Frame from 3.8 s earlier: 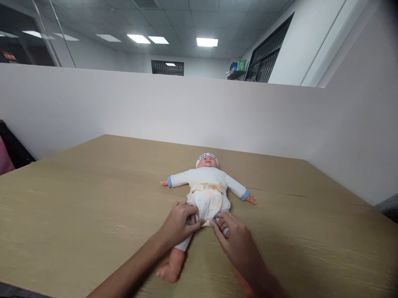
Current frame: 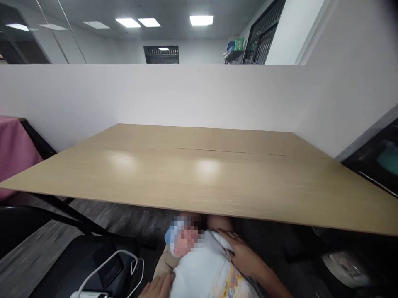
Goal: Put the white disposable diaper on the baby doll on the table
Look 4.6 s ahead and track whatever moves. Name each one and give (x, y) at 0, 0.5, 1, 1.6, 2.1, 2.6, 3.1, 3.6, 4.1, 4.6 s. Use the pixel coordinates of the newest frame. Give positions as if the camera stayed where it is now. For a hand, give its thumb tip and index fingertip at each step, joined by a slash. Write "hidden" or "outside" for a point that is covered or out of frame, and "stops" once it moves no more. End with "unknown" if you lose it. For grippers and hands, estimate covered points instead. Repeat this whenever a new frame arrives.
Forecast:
baby doll in white outfit: (218, 214) (218, 272) (223, 273) (220, 271) (217, 273) (219, 278) stops
white disposable diaper: (237, 241) outside stops
black smartphone: (109, 265) (109, 265) (109, 265) (109, 265) (109, 265) (115, 281) (121, 297) (134, 297) (135, 293) (137, 295)

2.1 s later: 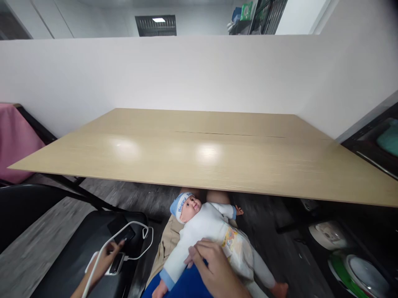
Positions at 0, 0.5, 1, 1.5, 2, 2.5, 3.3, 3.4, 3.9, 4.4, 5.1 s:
black smartphone: (121, 229) (128, 240) (134, 251) (145, 248) (145, 246) (147, 247) (148, 248) (148, 249) (148, 251) (147, 251) (143, 251)
right hand: (190, 248)/(187, 267) (159, 270)/(158, 274) (142, 271)/(155, 272) (141, 274)/(156, 269) (141, 285)/(152, 263) (140, 285)/(154, 266) (148, 279)/(158, 271) (148, 278)/(158, 270) (149, 272)/(162, 272) (155, 252)/(166, 271) (156, 254)/(162, 264)

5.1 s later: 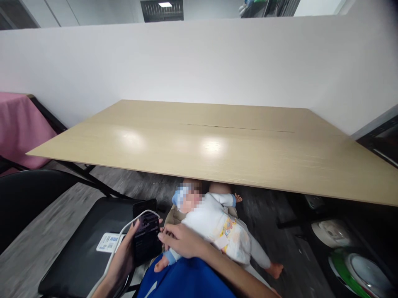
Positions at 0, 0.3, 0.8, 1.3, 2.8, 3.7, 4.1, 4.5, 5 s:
black smartphone: (147, 232) (148, 232) (150, 234) (150, 234) (154, 251) (169, 249) stops
left hand: (145, 220)/(153, 216) (146, 221)/(153, 217) (149, 225)/(154, 221) (148, 223)/(154, 221) (142, 235)/(154, 229) (157, 228)/(175, 226) (165, 234)/(173, 226) (162, 232)/(174, 228) (162, 229)/(176, 226)
right hand: (159, 237)/(165, 245) (159, 235)/(166, 242) (160, 236)/(168, 243) (160, 237)/(168, 243) (161, 232)/(165, 213) (154, 215)/(156, 212) (159, 215)/(159, 214) (156, 218)/(161, 213) (178, 214)/(169, 209)

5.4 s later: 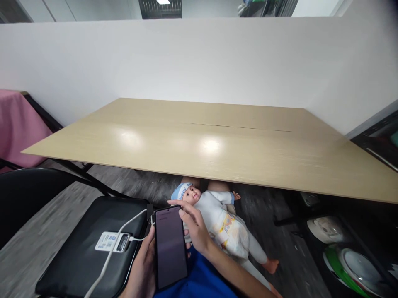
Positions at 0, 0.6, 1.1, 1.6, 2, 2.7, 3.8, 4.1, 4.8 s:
left hand: (164, 228)/(174, 223) (161, 232)/(173, 225) (166, 253)/(169, 224) (176, 275)/(162, 226) (171, 256)/(163, 224) (168, 262)/(162, 224) (167, 263)/(160, 224) (167, 262)/(162, 225) (168, 259)/(168, 222)
right hand: (178, 210)/(169, 205) (163, 215)/(175, 208) (174, 210)/(177, 210) (178, 214)/(175, 208) (182, 215)/(178, 207) (178, 222)/(178, 206) (183, 218)/(178, 207) (190, 212)/(179, 206) (186, 216)/(179, 203)

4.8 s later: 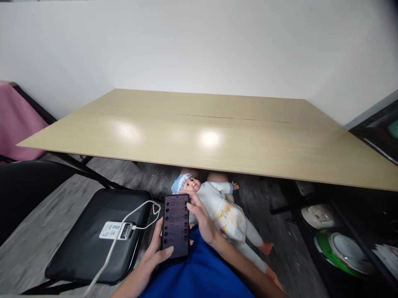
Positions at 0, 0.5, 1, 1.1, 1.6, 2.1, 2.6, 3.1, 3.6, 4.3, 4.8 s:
left hand: (169, 243)/(168, 211) (168, 243)/(170, 210) (170, 244)/(170, 210) (170, 244)/(170, 209) (165, 246)/(162, 218) (166, 245)/(161, 218) (167, 244)/(162, 215) (172, 245)/(172, 209) (170, 236)/(171, 208) (164, 227)/(171, 208) unknown
right hand: (187, 203)/(179, 192) (186, 203)/(179, 193) (186, 203)/(179, 193) (186, 203)/(179, 193) (182, 195)/(174, 196) (182, 195)/(174, 197) (179, 201)/(174, 196) (189, 197)/(178, 196) (188, 199)/(178, 198) (170, 194)/(167, 195) (167, 196)/(167, 195)

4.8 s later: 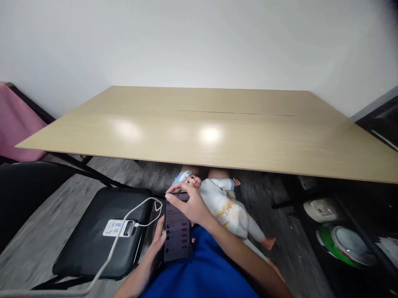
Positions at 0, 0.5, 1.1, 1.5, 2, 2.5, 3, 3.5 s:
right hand: (166, 195)/(167, 194) (170, 192)/(168, 195) (179, 187)/(171, 193) (186, 205)/(177, 201) (179, 218)/(175, 206) (169, 241)/(175, 208) (171, 232)/(175, 207) (173, 228)/(176, 206)

